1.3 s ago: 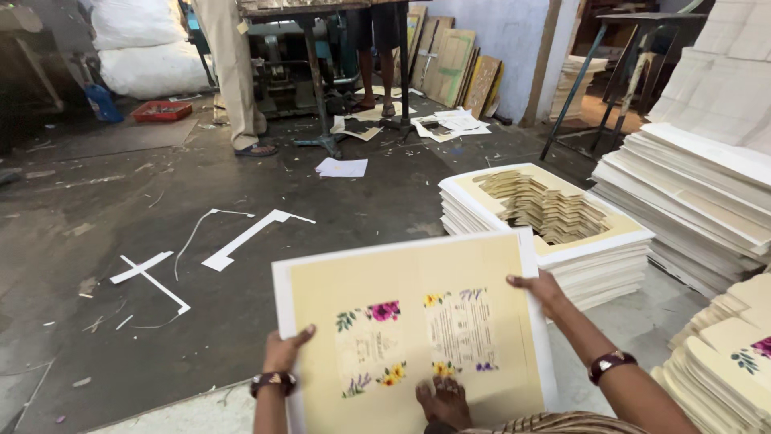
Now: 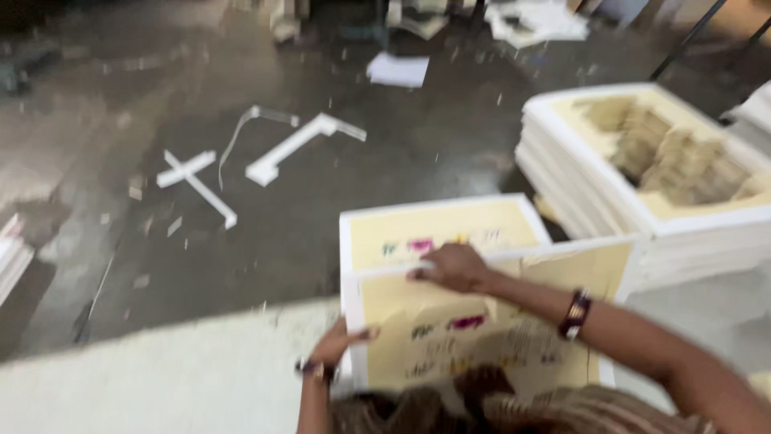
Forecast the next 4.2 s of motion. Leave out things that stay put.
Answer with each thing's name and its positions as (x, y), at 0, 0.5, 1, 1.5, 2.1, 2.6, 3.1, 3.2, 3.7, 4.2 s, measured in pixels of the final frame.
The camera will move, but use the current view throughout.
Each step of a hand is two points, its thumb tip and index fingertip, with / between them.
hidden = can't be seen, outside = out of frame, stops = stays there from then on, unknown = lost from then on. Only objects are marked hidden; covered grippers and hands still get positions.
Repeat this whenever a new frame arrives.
bundle of cream floral die-cut cards: (484, 332) (489, 317) (492, 326) (488, 330) (497, 327) (471, 324) (468, 326) (465, 328) (458, 336) (465, 335)
bundle of white-edged cream sheet frames: (482, 283) (486, 272) (492, 281) (471, 276) (488, 273) (465, 269) (478, 272) stops
left hand: (376, 334)/(375, 313) (375, 344)/(399, 338) (352, 327)/(379, 332) (360, 324)/(357, 324) (372, 298)/(355, 303) (351, 294)/(339, 299) (382, 271)/(375, 256) (443, 283)/(429, 266) (465, 293)/(441, 284) (465, 303)/(451, 291)
right hand: (411, 275)/(424, 272) (398, 277)/(442, 284) (400, 270)/(410, 257) (421, 317)/(414, 308) (444, 324)/(442, 320) (410, 315)/(411, 309) (400, 302)/(394, 285) (398, 307)/(391, 293) (377, 338)/(375, 331) (380, 376)/(373, 363)

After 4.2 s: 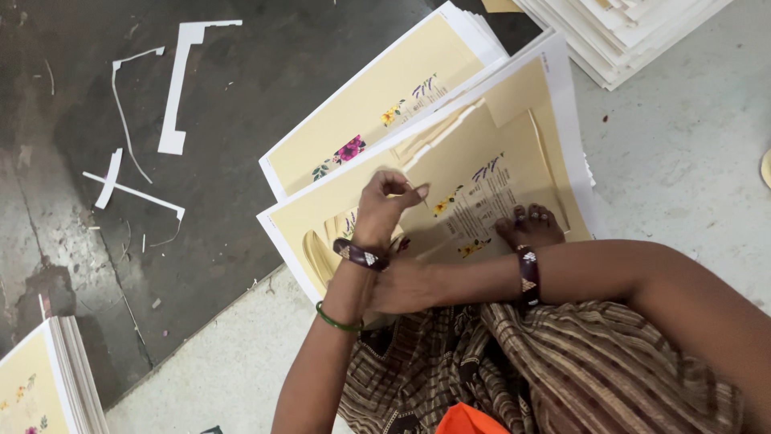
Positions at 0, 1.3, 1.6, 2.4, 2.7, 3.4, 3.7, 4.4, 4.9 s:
bundle of cream floral die-cut cards: (440, 223) (449, 226) (443, 227) (443, 201) (448, 210) (447, 193) (441, 185) (460, 283) (491, 324)
bundle of white-edged cream sheet frames: (422, 163) (411, 179) (412, 177) (413, 158) (417, 170) (403, 137) (398, 133) (425, 190) (422, 211)
left hand: (424, 191)/(406, 184) (447, 209)/(421, 176) (444, 191)/(425, 163) (464, 181)/(444, 173) (470, 184)/(442, 189) (468, 153)/(443, 155) (466, 148)/(440, 147) (459, 290)/(472, 263) (460, 331)/(484, 303)
right hand: (372, 302)/(361, 292) (415, 86)/(420, 69) (581, 12)/outside (523, 16)/(529, 16) (492, 63)/(502, 53) (556, 154)/(560, 114) (554, 153)/(554, 110) (587, 190)/(570, 158) (573, 226)/(575, 170)

